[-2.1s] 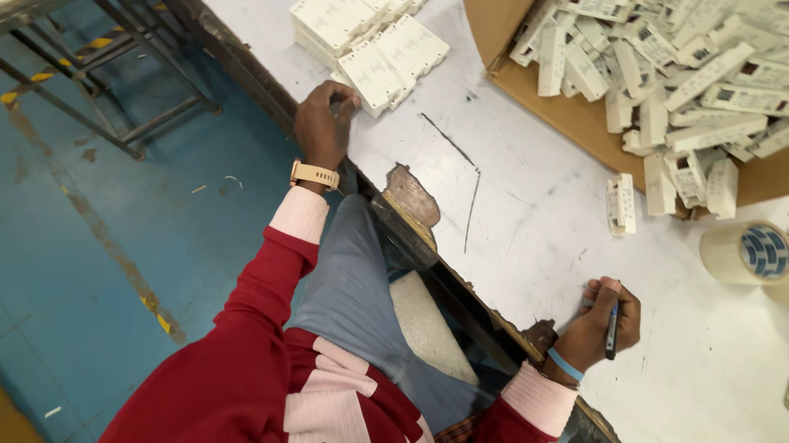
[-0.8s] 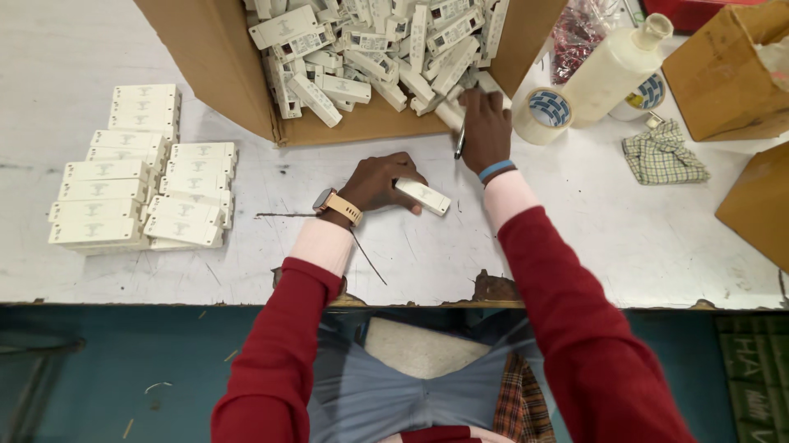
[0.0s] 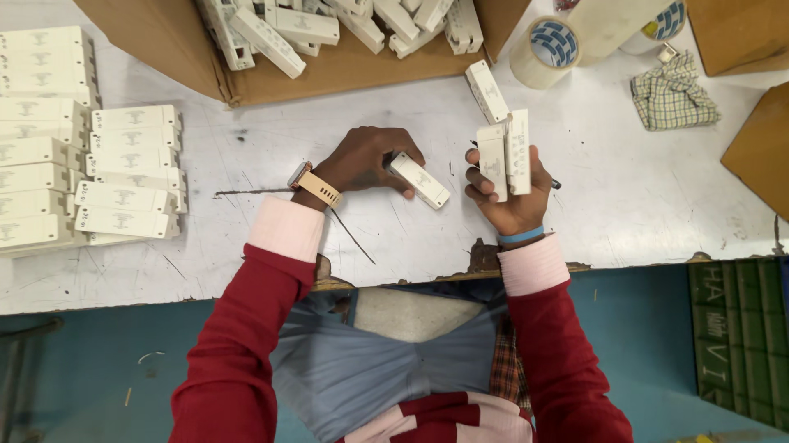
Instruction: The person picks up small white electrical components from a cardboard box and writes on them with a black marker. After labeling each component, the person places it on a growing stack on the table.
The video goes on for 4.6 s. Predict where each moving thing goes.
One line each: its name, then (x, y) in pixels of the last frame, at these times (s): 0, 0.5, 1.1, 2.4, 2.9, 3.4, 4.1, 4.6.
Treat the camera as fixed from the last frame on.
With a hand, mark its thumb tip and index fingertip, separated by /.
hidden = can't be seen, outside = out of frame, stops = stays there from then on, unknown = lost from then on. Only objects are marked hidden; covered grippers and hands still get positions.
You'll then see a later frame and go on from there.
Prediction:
black marker pen: (542, 177) (518, 170) (502, 189) (501, 197) (498, 199) (458, 221) (455, 218) (450, 218)
white rectangular electrical component: (419, 181) (427, 189) (428, 191) (444, 205) (444, 211) (433, 227) (435, 234) (434, 235)
white rectangular electrical component: (492, 162) (477, 159) (445, 181) (452, 191) (451, 197) (436, 211) stops
white rectangular electrical component: (519, 151) (498, 156) (473, 162) (464, 178) (463, 184) (445, 194) stops
left hand: (410, 200)/(415, 165) (416, 209)/(428, 158) (417, 214)/(437, 156) (422, 230)/(450, 142) (412, 233)/(446, 153) (394, 243)/(442, 172) (391, 243)/(437, 179) (392, 245)/(437, 180)
right hand: (539, 146)/(492, 135) (479, 156)/(483, 153) (464, 168)/(484, 163) (502, 166)/(499, 153) (501, 170)/(490, 155) (429, 210)/(428, 201) (426, 210)/(422, 216) (421, 210)/(421, 217)

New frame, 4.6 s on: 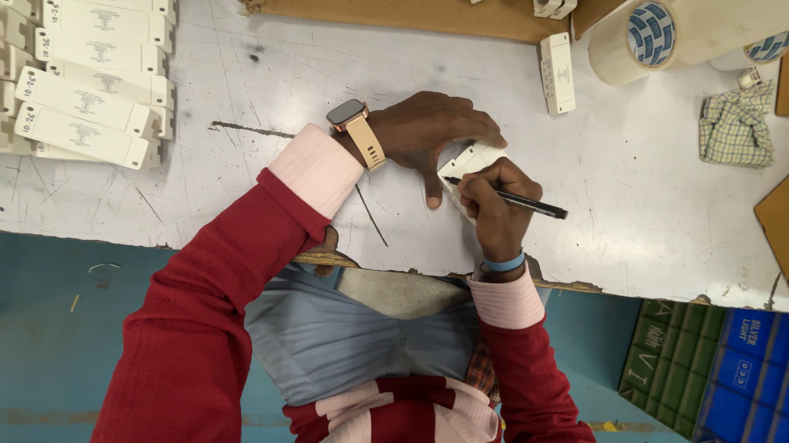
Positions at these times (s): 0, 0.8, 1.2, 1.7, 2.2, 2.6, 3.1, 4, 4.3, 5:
black marker pen: (505, 197) (507, 196) (512, 197) (511, 194) (512, 194) (510, 194) (533, 184) (533, 177) stops
right hand: (473, 178)/(471, 186) (474, 178)/(471, 187) (480, 175)/(476, 185) (480, 173)/(477, 185) (482, 170)/(479, 184) (479, 174)/(475, 184) (500, 163)/(497, 178) (500, 158)/(498, 172) stops

